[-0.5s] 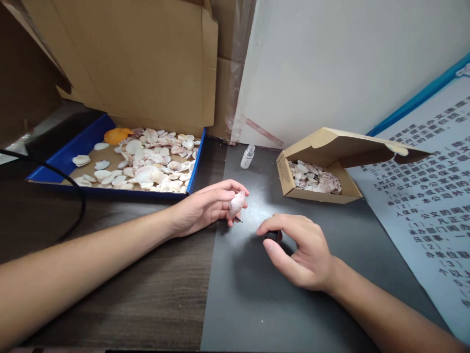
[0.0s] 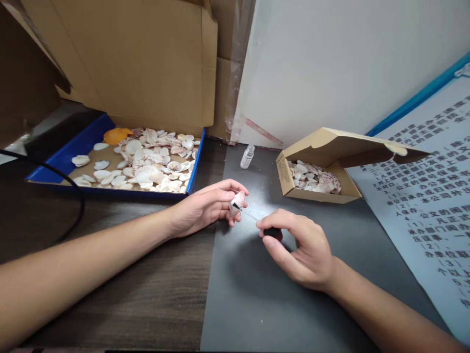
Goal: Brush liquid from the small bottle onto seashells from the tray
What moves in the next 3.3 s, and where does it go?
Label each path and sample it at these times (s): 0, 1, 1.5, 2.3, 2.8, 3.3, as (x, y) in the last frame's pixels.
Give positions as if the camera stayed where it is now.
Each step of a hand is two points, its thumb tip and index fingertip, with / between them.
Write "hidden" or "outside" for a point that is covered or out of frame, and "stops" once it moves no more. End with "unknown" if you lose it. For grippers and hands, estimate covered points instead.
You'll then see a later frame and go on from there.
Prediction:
black bottle cap with brush: (272, 233) (272, 229) (278, 228) (272, 229) (284, 227) (272, 232)
right hand: (267, 236)/(258, 233) (267, 230)/(262, 230) (271, 229)/(266, 232) (270, 230)/(264, 230) (276, 227)/(274, 237) (267, 238)/(260, 234)

